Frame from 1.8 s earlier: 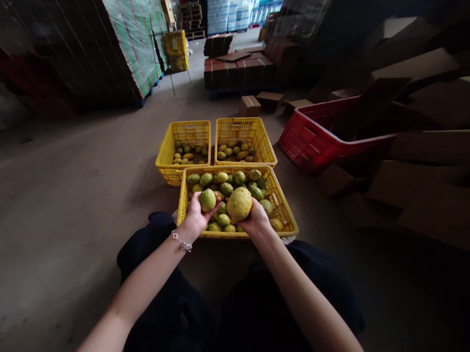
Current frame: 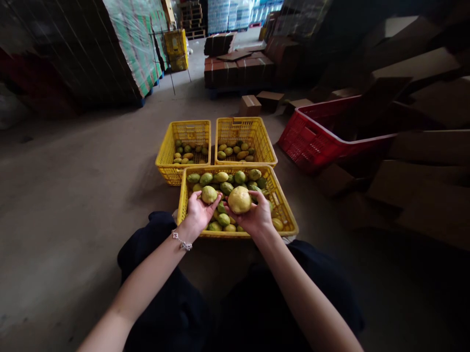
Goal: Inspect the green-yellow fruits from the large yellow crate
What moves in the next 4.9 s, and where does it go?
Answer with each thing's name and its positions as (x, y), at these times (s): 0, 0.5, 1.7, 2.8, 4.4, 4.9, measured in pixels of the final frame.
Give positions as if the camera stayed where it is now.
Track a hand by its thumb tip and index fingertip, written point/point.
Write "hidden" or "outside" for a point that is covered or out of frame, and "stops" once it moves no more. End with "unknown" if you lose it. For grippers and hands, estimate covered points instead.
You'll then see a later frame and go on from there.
small green lemon: (209, 195) (213, 193) (214, 193) (220, 188) (222, 191) (224, 190)
large pale yellow lemon: (239, 200) (239, 198) (240, 197) (248, 187) hidden (244, 194)
left hand: (202, 190)/(211, 185) (205, 186)/(221, 190) (205, 186)/(219, 189) (227, 195)/(215, 180) (221, 184)/(222, 188) (218, 183)/(222, 185)
right hand: (247, 192)/(236, 189) (243, 189)/(232, 190) (246, 188)/(236, 190) (235, 195)/(253, 175) unknown

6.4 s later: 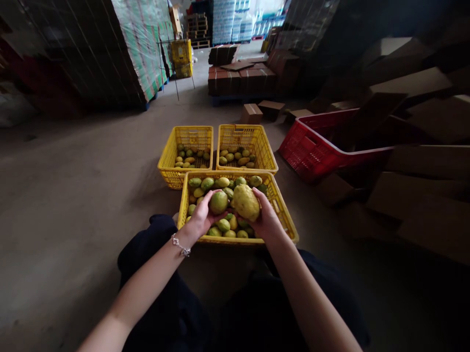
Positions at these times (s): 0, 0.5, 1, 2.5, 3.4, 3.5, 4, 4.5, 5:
small green lemon: (218, 202) (214, 199) (217, 202) (216, 201) (218, 202) (217, 202) (215, 212) stops
large pale yellow lemon: (246, 202) (245, 205) (248, 209) (247, 206) (248, 208) (248, 209) (252, 222) stops
left hand: (213, 192)/(222, 190) (211, 188)/(219, 191) (211, 191)/(221, 191) (210, 187)/(218, 174) (210, 186)/(219, 181) (210, 185)/(216, 186) (212, 183)/(212, 199) stops
right hand: (249, 189)/(241, 190) (251, 191)/(243, 191) (249, 196)/(243, 194) (257, 191)/(248, 180) (255, 191)/(247, 183) (254, 193)/(246, 186) (262, 206)/(246, 205) (260, 206)/(245, 204) (257, 205)/(246, 203)

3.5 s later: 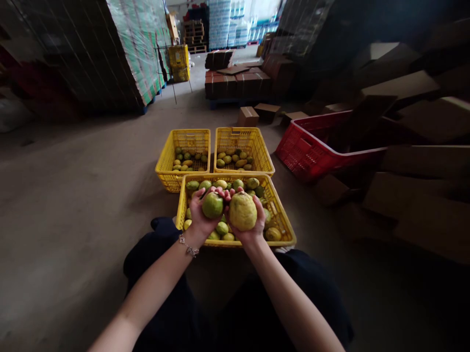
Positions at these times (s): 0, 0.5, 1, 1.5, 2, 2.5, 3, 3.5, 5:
small green lemon: (212, 205) (211, 215) (210, 214) (210, 214) (209, 215) (212, 199) (216, 198) (211, 201) hidden
large pale yellow lemon: (243, 211) (247, 225) (245, 224) (245, 224) (246, 225) (239, 205) (240, 202) (244, 206) (247, 208)
left hand: (206, 188)/(212, 190) (207, 186)/(207, 202) (208, 186)/(207, 201) (208, 184)/(207, 200) (208, 183)/(207, 202) (205, 187)/(211, 183) (207, 191)/(213, 185) (207, 188)/(209, 186) (182, 182)/(192, 188)
right hand: (249, 195)/(241, 188) (256, 209)/(241, 208) (254, 209)/(240, 207) (251, 207)/(241, 206) (252, 209)/(242, 207) (246, 194)/(239, 185) (248, 194)/(243, 192) (251, 193)/(239, 188) (251, 199)/(245, 195)

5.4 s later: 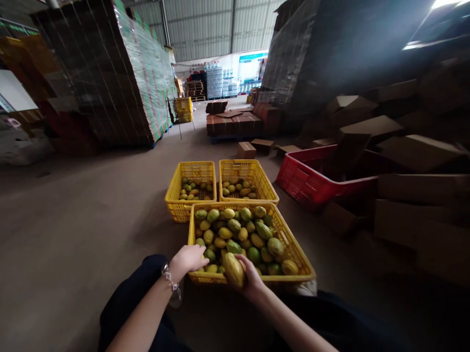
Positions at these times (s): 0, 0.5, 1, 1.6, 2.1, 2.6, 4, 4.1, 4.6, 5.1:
large pale yellow lemon: (234, 270) (243, 193) hidden hidden hidden hidden hidden hidden hidden hidden
large bumpy green lemon: hidden hidden hidden hidden (204, 230) (204, 232) (224, 232) (228, 232) (238, 241) (237, 241)
golden yellow lemon: hidden hidden hidden hidden hidden hidden (249, 236) (248, 236) (257, 243) (257, 243)
left hand: (209, 262)/(206, 258) (208, 262)/(204, 257) (206, 263)/(203, 260) (213, 252)/(212, 249) (195, 221)/(204, 217) (194, 224)/(201, 220) (219, 213)/(228, 220) (223, 215)/(231, 222) (234, 223)/(244, 233) (233, 223)/(242, 231)
right hand: (232, 256)/(234, 253) (253, 192)/(253, 191) (246, 235)/(245, 232) (222, 244)/(228, 242) (213, 208)/(214, 221) unknown

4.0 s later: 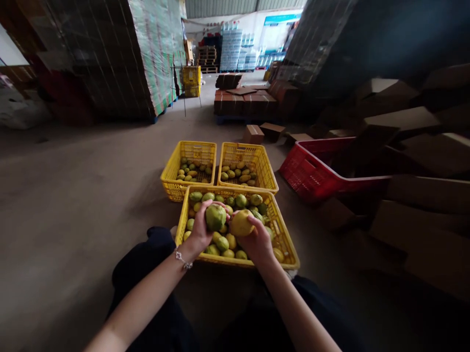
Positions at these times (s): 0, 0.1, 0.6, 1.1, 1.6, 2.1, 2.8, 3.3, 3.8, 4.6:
large bumpy green lemon: (215, 217) (219, 217) (228, 228) (226, 227) (226, 228) (226, 227) (227, 217) (230, 219) (228, 222) (225, 223)
golden yellow lemon: (241, 223) (239, 223) (248, 232) (248, 232) (247, 232) (247, 231) (245, 223) (246, 223) (246, 223) (239, 221)
left hand: (212, 197)/(220, 205) (216, 199)/(224, 207) (226, 210)/(235, 221) (225, 209)/(234, 219) (226, 210)/(234, 219) (225, 209)/(235, 219) (222, 212)/(232, 210) (226, 212)/(238, 219) (230, 213)/(234, 215) (219, 209)/(225, 212)
right hand: (246, 213)/(238, 213) (244, 216)/(236, 215) (241, 229)/(238, 223) (241, 229)/(240, 221) unknown

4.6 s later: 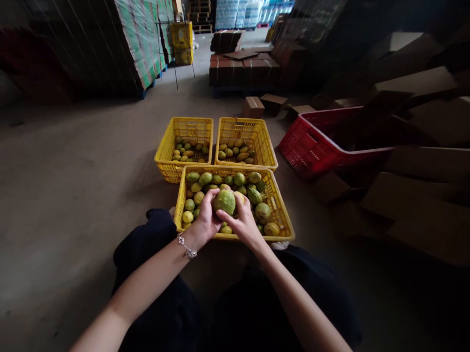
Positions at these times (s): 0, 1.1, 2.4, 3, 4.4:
large bumpy green lemon: (225, 203) (250, 196) (260, 197) (254, 196) (249, 197)
golden yellow lemon: (239, 200) (222, 184) (233, 195) (232, 184) (224, 197)
left hand: (219, 190)/(225, 192) (210, 176)/(228, 180) (239, 209)/(238, 182) (228, 187)/(227, 180) (224, 181)/(237, 205)
right hand: (215, 212)/(225, 189) (236, 203)/(257, 187) (244, 208)/(263, 183) (254, 199)/(255, 189) (260, 186)/(241, 196)

